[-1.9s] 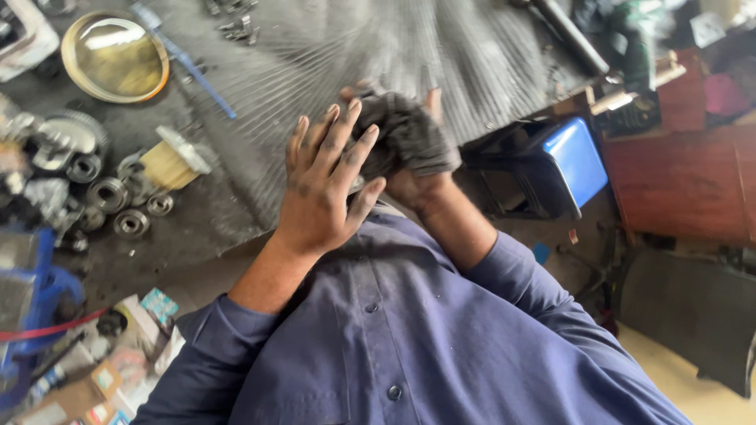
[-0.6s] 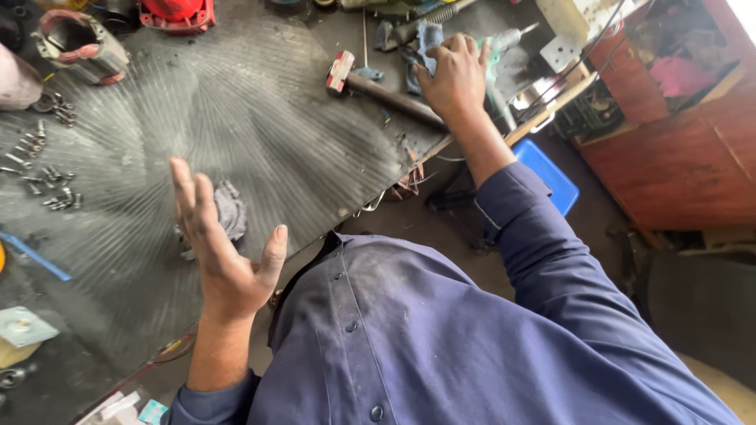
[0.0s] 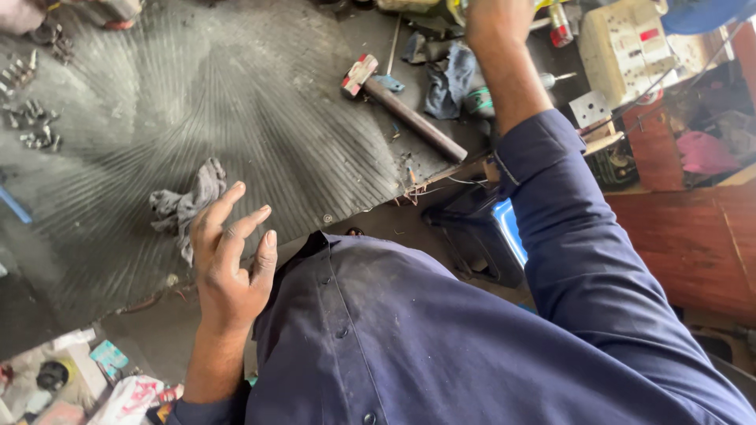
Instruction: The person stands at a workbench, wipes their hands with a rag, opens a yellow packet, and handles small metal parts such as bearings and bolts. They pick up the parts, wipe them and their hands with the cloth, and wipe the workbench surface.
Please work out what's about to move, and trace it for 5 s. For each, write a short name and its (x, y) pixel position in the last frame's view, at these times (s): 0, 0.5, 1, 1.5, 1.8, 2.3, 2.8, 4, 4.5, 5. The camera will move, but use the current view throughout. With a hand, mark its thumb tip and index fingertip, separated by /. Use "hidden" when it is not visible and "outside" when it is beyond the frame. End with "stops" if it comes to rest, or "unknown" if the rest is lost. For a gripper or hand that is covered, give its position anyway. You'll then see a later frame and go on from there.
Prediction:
small grey rag: (189, 207) (189, 207) (189, 207) (189, 207) (189, 207) (189, 207) (189, 207) (201, 195) (209, 187) (208, 130)
yellow plastic packet: (458, 9) outside outside (314, 12) (314, 12) (366, 32) (413, 51) (437, 55) (319, 79) (319, 79)
blue-grey cloth: (449, 80) (449, 80) (449, 80) (449, 80) (449, 80) (449, 80) (449, 80) (449, 80) (449, 80) (468, 72)
left hand: (272, 232)/(263, 210) (196, 254)/(188, 236) (43, 315)/(28, 299) (59, 333)/(51, 318) (40, 347)/(32, 333) (81, 299)/(86, 290) (250, 231)/(254, 215) (214, 217)/(183, 195) (202, 194)/(173, 172) (255, 196)/(233, 165)

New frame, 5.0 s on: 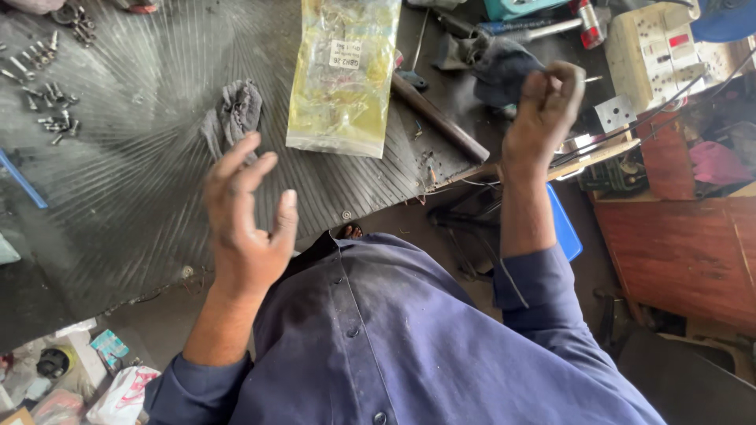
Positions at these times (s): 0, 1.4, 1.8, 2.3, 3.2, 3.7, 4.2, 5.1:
blue-grey cloth: (504, 71) (411, 197) (338, 204) (288, 281) (149, 230) (178, 282) (176, 260) (257, 325)
left hand: (289, 190)/(272, 157) (441, 234)/(453, 175) (395, 245)/(382, 213) (274, 272)/(299, 229) (171, 234)/(183, 208) (157, 215)/(190, 199) (163, 262)/(130, 208) (223, 355)/(239, 278)
right hand: (520, 70)/(529, 68) (462, 127)/(393, 144) (430, 243)/(357, 254) (406, 303)/(356, 196) (114, 265)/(187, 140) (92, 235)/(76, 178) (148, 214)/(137, 149) (228, 345)/(219, 330)

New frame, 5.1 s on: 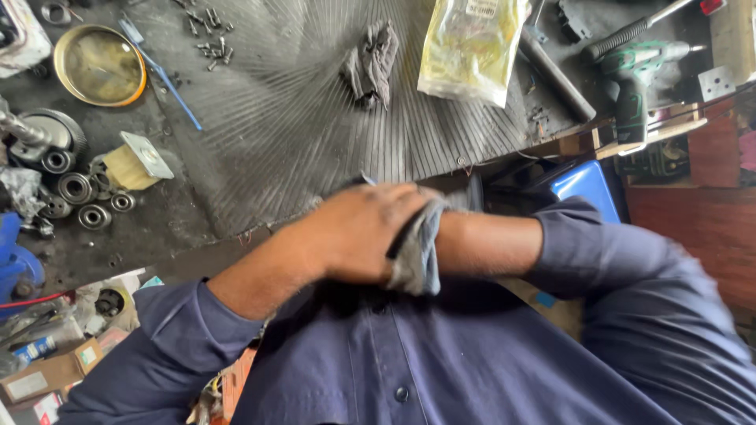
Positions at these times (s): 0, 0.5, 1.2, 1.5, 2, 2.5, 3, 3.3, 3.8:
blue-grey cloth: (413, 242) (446, 316) (315, 178) (352, 197) (368, 206) (397, 162) (426, 163) (407, 173) (428, 118)
left hand: (401, 259)/(410, 196) (435, 322)/(401, 318) (334, 198)/(311, 163) (356, 220)/(361, 177) (363, 220)/(369, 177) (433, 205)/(400, 165) (395, 172)/(407, 126) (400, 181)/(403, 124) unknown
right hand: (382, 259)/(362, 249) (441, 347)/(416, 328) (402, 213)/(389, 182) (385, 193)/(376, 159) (381, 218)/(398, 133) (375, 110)/(370, 134) (438, 89)/(386, 93) (398, 96)/(377, 100) (519, 46)/(417, 26)

